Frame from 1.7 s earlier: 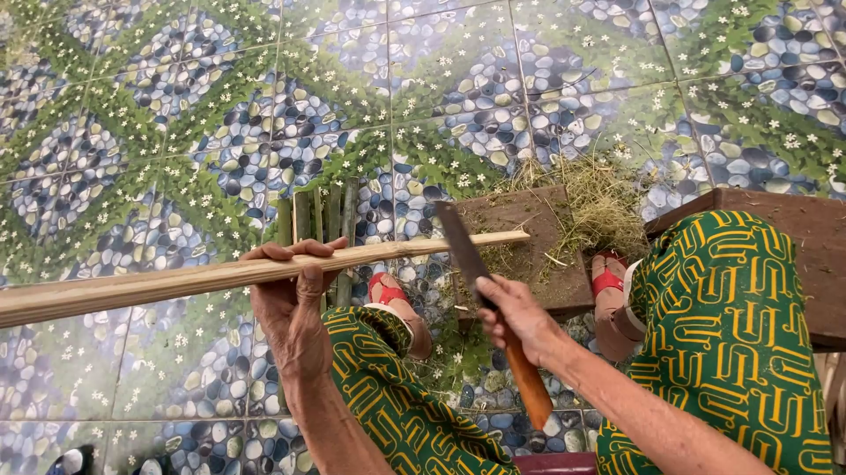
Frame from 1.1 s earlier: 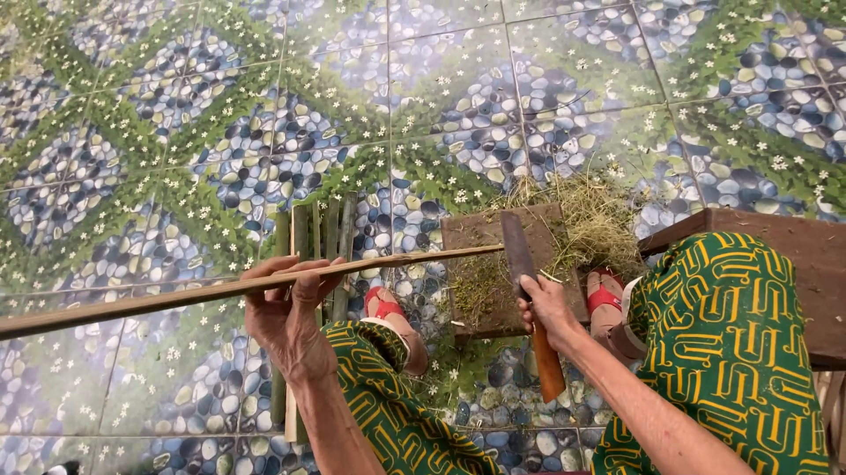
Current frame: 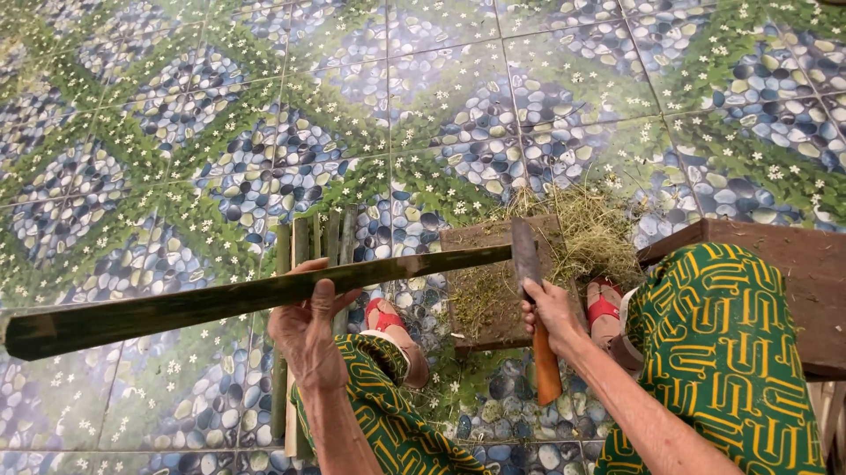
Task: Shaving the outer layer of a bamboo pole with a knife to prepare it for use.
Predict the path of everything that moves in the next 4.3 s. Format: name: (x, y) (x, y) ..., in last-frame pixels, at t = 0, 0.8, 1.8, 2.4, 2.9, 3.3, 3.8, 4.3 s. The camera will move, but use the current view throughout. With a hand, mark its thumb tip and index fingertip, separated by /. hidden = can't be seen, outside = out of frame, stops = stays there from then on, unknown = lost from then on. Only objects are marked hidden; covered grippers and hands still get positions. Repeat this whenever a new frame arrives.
knife with orange wooden handle: (534, 307) (523, 345) (537, 324) (527, 326) (480, 339) (518, 328) (520, 317) (497, 325)
left hand: (328, 280)/(327, 265) (285, 290)/(260, 283) (281, 288)/(267, 291) (285, 288)/(268, 292) (286, 287)/(270, 291) (306, 287)/(289, 285) (333, 278)/(315, 277) (342, 277)/(322, 278)
right hand: (526, 284)/(520, 293) (514, 333)/(514, 350) (527, 298)/(527, 309) (516, 298)/(515, 310) (461, 317)/(463, 332) (507, 298)/(506, 310) (511, 286)/(510, 299) (485, 294)/(487, 308)

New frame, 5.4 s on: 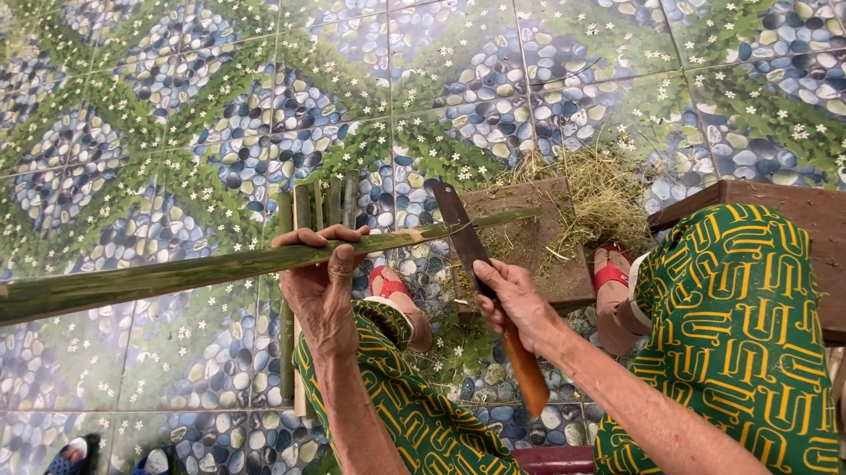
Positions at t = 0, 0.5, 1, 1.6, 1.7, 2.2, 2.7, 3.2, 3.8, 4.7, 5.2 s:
knife with orange wooden handle: (490, 293) (494, 290) (530, 277) (511, 290) (536, 278) (505, 283) (541, 287) (556, 273) (545, 267) (538, 277) (536, 275)
left hand: (339, 240)/(319, 244) (342, 238)/(320, 243) (328, 243)/(307, 243) (329, 255)/(309, 247) (327, 256)/(308, 248) (328, 257)/(306, 251) (328, 250)/(308, 251) (318, 251)/(296, 251) stops
right hand: (477, 263)/(476, 281) (481, 257)/(480, 275) (520, 248)/(517, 262) (490, 261)/(492, 278) (519, 254)/(519, 267) (487, 263)/(488, 277) (529, 256)/(529, 268) (545, 253)/(544, 250) (534, 246)/(543, 219) (526, 254)/(534, 226) (522, 250)/(530, 222)

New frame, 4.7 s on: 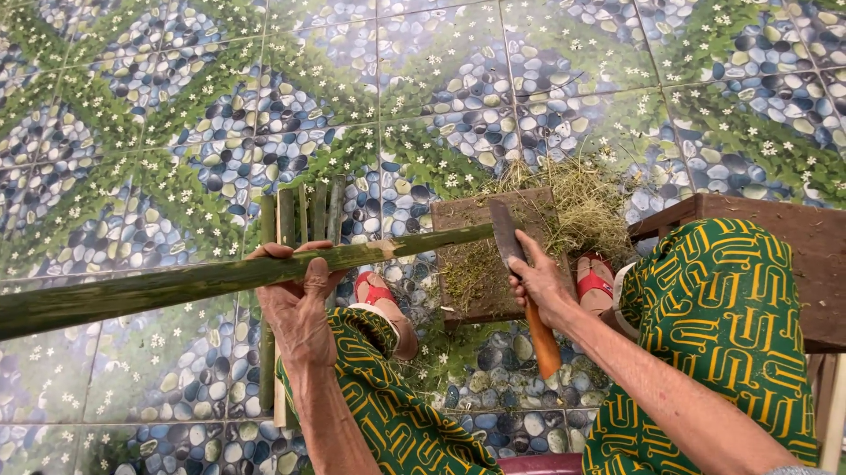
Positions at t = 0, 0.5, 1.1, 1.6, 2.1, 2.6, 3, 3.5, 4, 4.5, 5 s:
knife with orange wooden handle: (524, 285) (522, 283) (521, 288) (507, 289) (545, 275) (543, 282) (548, 281) (532, 279) (505, 291) (518, 282) (530, 276)
left hand: (313, 254)/(284, 253) (312, 257)/(283, 257) (314, 258)/(287, 256) (312, 259)/(281, 257) (309, 260)/(279, 260) (309, 260)/(278, 261) (311, 261)/(279, 261) (309, 260)/(279, 260) (309, 259)/(277, 258) (313, 257)/(282, 258) (336, 247)/(305, 246)
right hand: (512, 262)/(520, 234) (509, 257)/(516, 230) (508, 262)/(514, 235) (489, 264)/(494, 233) (535, 253)/(542, 228) (533, 257)/(540, 232) (538, 254)/(545, 230) (523, 256)/(528, 229) (486, 268)/(492, 237) (502, 255)/(507, 225) (513, 249)/(518, 241)

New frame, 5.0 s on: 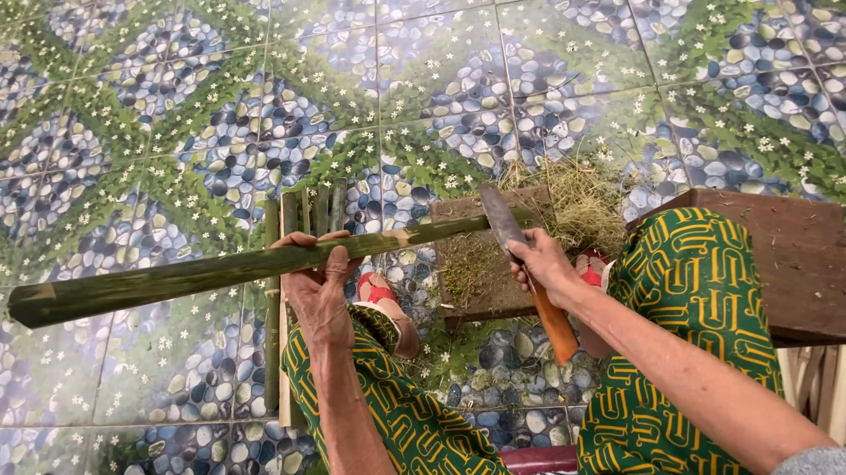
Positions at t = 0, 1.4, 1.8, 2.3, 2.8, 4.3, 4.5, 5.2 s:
long green split bamboo strip: (291, 257) (288, 260) (289, 261) (289, 258) (294, 255) (264, 263) (258, 267) (271, 263)
knife with orange wooden handle: (527, 272) (510, 278) (500, 278) (501, 267) (491, 281) (535, 258) (533, 272) (514, 281)
left hand: (335, 243)/(306, 243) (332, 245)/(305, 244) (335, 244)/(307, 244) (339, 243)/(308, 242) (340, 241)/(312, 240) (304, 240)/(276, 246) (284, 247)/(259, 253) (321, 243)/(294, 247)
right hand: (510, 246)/(516, 238) (495, 248)/(496, 257) (478, 250)/(485, 259) (487, 239)/(490, 247) (469, 247)/(473, 260) (528, 230)/(541, 201) (527, 243)/(539, 222) (499, 248)/(501, 254)

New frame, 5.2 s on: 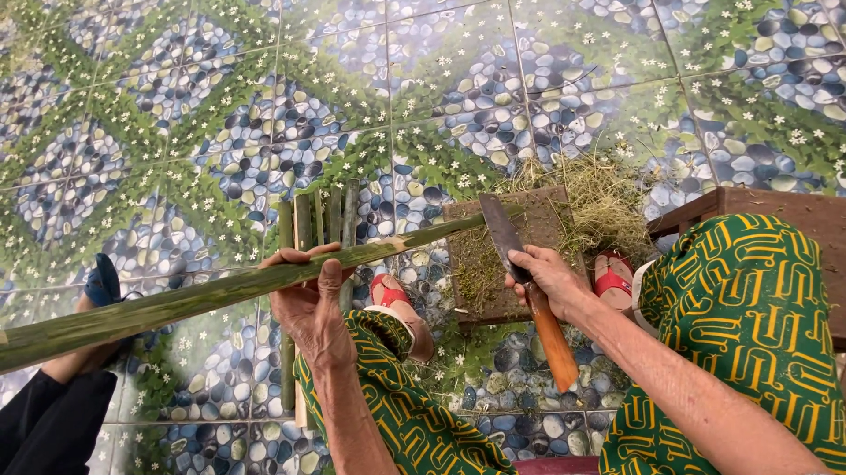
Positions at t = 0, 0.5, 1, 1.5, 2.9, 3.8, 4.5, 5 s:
knife with orange wooden handle: (527, 289) (515, 295) (521, 293) (506, 305) (488, 274) (485, 275) (513, 265) (512, 266)
left hand: (328, 256)/(301, 260) (334, 258)/(312, 260) (327, 260)/(305, 263) (323, 259)/(302, 261) (369, 255)/(347, 257) (381, 258)/(355, 258) (373, 258)/(350, 255) (380, 261)/(353, 257)
right hand: (512, 254)/(514, 260) (490, 256)/(496, 266) (499, 254)/(504, 262) (474, 270)/(482, 279) (498, 279)/(478, 259) (497, 279)/(474, 256) (505, 256)/(495, 268) (517, 262)/(497, 244)

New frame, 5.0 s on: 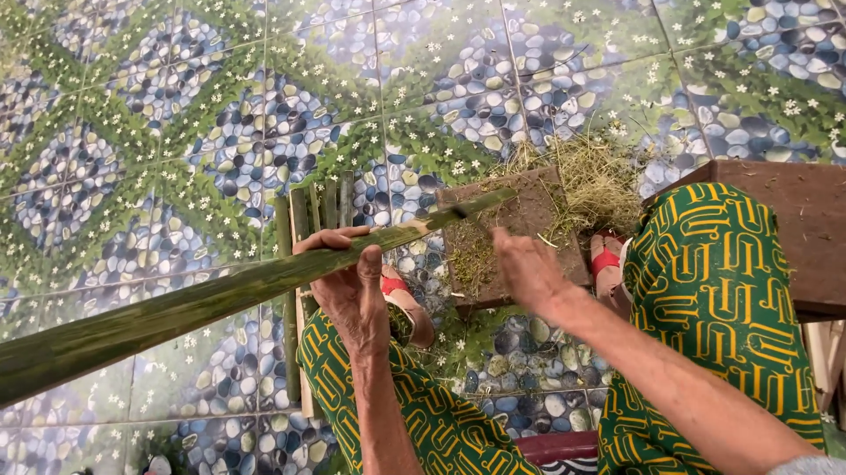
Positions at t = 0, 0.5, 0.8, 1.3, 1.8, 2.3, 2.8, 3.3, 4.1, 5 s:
long green split bamboo strip: (280, 274) (290, 271) (289, 270) (286, 273) (291, 273) (285, 275) (283, 272) (279, 280) (274, 278) (263, 273)
knife with orange wooden handle: (506, 247) (493, 251) (506, 251) (515, 242) (506, 254) (487, 257) (489, 254) (485, 254) (521, 241) (513, 264)
left hand: (371, 244)/(345, 242) (370, 246)/(342, 245) (368, 245)/(342, 245) (368, 247)/(341, 243) (373, 246)/(349, 240) (378, 247)/(351, 242) (372, 246)/(347, 240) (382, 245)/(357, 242) (379, 246)/(354, 236) (350, 238)/(332, 224)
right hand: (511, 243)/(491, 226) (502, 251)/(491, 252) (500, 243)/(490, 249) (513, 248)/(504, 247) (502, 248)/(488, 250) (495, 259)/(479, 253) (493, 249)/(481, 244) (492, 253)/(481, 249) (519, 254)/(517, 256) (491, 234)/(493, 229)

